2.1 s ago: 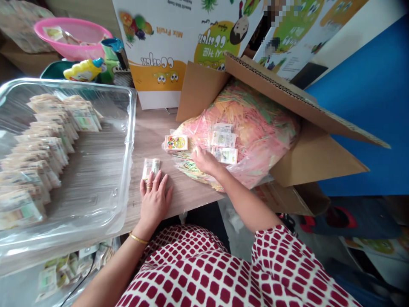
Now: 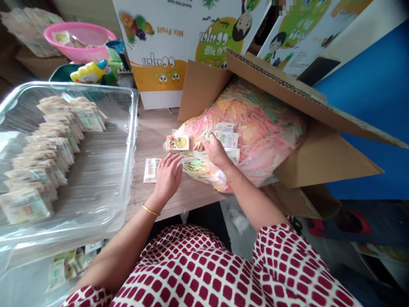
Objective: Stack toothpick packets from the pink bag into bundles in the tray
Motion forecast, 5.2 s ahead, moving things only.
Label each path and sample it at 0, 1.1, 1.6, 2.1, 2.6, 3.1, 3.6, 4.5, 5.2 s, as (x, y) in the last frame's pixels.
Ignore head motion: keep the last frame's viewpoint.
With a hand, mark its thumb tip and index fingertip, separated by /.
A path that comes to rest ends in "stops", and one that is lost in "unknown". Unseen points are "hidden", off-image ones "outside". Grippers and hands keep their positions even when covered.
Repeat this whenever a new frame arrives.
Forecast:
small clear printed packet: (228, 140) (235, 138) (194, 184) (182, 173) (183, 168) (187, 166) stops
bunch of colored sticks: (206, 138) (246, 132) (199, 167) (196, 168) (191, 170) (207, 155) (203, 154) (207, 154) (195, 160)
left hand: (181, 166)/(183, 157) (178, 175)/(182, 172) (191, 179)/(197, 177) (181, 169)/(187, 168) (181, 171)/(182, 171) (181, 170)/(185, 168) (182, 172)/(186, 169) (185, 170)/(189, 168) (184, 168)/(188, 166)
right hand: (201, 137)/(197, 137) (247, 135)/(245, 131) (201, 169)/(196, 169) (189, 170)/(190, 167) (187, 172)/(186, 165) (215, 137)/(207, 156) (198, 146)/(186, 157) (207, 140)/(201, 157) (200, 142)/(178, 149)

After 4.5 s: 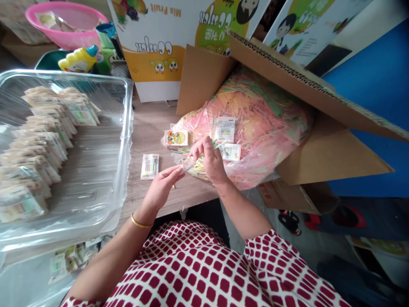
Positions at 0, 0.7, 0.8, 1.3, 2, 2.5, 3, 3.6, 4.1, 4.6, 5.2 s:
small clear printed packet: (188, 164) (186, 165) (185, 166) (185, 165) (180, 166) (174, 169) (143, 171) (141, 170) (142, 174) (151, 173) (150, 176)
bunch of colored sticks: (206, 151) (193, 157) (188, 161) hidden hidden hidden hidden hidden hidden hidden hidden
single yellowish stick: hidden hidden hidden hidden hidden hidden (171, 183) (158, 167) (160, 165) (163, 162) (157, 168)
left hand: (183, 168)/(187, 165) (182, 166)/(186, 163) (181, 166)/(186, 163) (180, 166)/(186, 163) (179, 169)/(184, 164) (180, 174)/(182, 168) (165, 194)/(160, 178) (150, 187)/(149, 173) (145, 187)/(145, 175) (149, 177)/(151, 173) (148, 179)/(152, 174)
right hand: (206, 136)/(199, 155) (199, 139)/(175, 146) (191, 143)/(173, 150) (189, 149)/(177, 144) (180, 160)/(172, 148) (178, 164)/(178, 161) (155, 163)/(157, 160) (159, 164)/(160, 165) (150, 165)/(151, 165) (166, 159)/(167, 160) (160, 164)/(157, 161)

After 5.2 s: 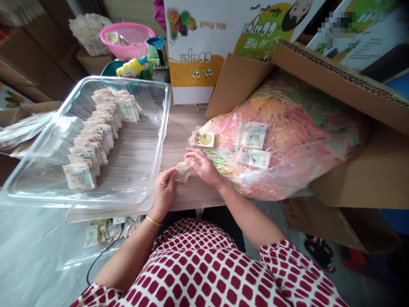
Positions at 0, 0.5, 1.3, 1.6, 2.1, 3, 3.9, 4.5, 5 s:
small clear printed packet: (183, 169) (184, 161) (189, 169) (184, 162) (174, 157) stops
small clear printed packet: (254, 136) (254, 136) (254, 136) (254, 136) (254, 136) (255, 134) (196, 175) (192, 179) (192, 178)
left hand: (175, 173)/(179, 169) (178, 173)/(171, 158) (190, 175)/(190, 170) (188, 183)/(192, 174) (198, 178)/(192, 161) (200, 180)/(196, 163) (197, 174)/(198, 170) (190, 175)/(193, 175) (189, 176)/(193, 175)
right hand: (189, 161)/(186, 158) (189, 162)/(188, 162) (193, 164)/(193, 167) (187, 156)/(190, 159) (213, 145)/(212, 149) (264, 138)/(267, 141) (210, 169)/(209, 175) (226, 154)/(222, 147) (221, 158)/(219, 156)

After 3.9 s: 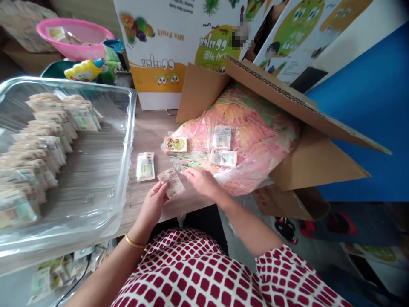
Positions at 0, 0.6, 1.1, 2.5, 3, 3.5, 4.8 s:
small clear printed packet: (171, 182) (165, 188) (164, 187) (172, 172) (181, 160) (189, 164) (177, 165)
bunch of colored sticks: hidden hidden (193, 158) (205, 138) (193, 156) (201, 153) (195, 158)
left hand: (171, 181)/(174, 177) (164, 184)/(168, 182) (163, 184)/(168, 182) (170, 174)/(173, 176) (179, 162)/(180, 163) (172, 161)/(172, 164) (175, 164)/(178, 165)
right hand: (184, 174)/(184, 179) (199, 157)/(195, 151) (195, 161)/(194, 159) (200, 134)/(199, 143) (184, 154)/(185, 157) (193, 154)/(198, 151) (186, 159)/(187, 159)

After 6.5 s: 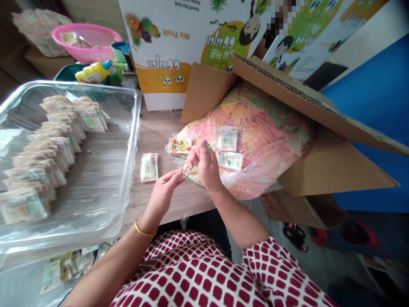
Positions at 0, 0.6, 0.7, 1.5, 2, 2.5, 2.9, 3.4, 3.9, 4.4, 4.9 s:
small clear printed packet: (189, 168) (189, 169) (189, 169) (184, 170) (184, 171) (170, 165) (147, 168) stops
bunch of colored sticks: (201, 152) (194, 164) (193, 164) hidden hidden hidden hidden hidden hidden hidden hidden
left hand: (183, 172)/(187, 170) (184, 170)/(189, 169) (184, 170)/(189, 169) (180, 168)/(186, 163) (185, 176)/(187, 169) (153, 187)/(156, 184) (170, 195)/(162, 178) (169, 195)/(163, 179) (168, 194)/(164, 180) (166, 195)/(164, 181) (168, 191)/(169, 180)
right hand: (202, 140)/(196, 159) (197, 149)/(192, 163) (191, 152)/(187, 165) (194, 156)/(196, 143) (184, 168)/(184, 166) (172, 159)/(172, 160) (173, 152)/(172, 155) (183, 159)/(181, 161) (170, 158)/(167, 156) (188, 140)/(187, 142) (181, 166)/(181, 165)

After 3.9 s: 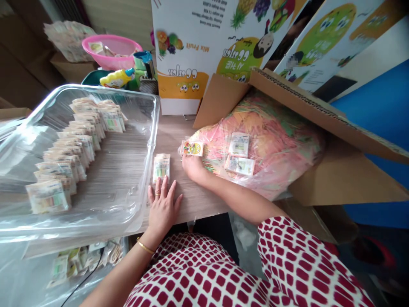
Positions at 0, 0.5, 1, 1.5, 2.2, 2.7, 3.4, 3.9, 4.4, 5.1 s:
bunch of colored sticks: hidden hidden hidden hidden hidden hidden hidden hidden (202, 161) (226, 158)
left hand: (180, 196)/(177, 182) (179, 196)/(177, 182) (180, 192)/(182, 182) (196, 180)/(197, 167) (196, 186)/(195, 171) (196, 187)/(195, 171) (196, 186)/(193, 173) (197, 187)/(197, 173) (197, 187)/(196, 175) (197, 186)/(197, 178)
right hand: (183, 160)/(179, 158) (203, 144)/(201, 146) (193, 168)/(193, 168) (205, 173)/(202, 171) (206, 160)/(206, 161) unknown

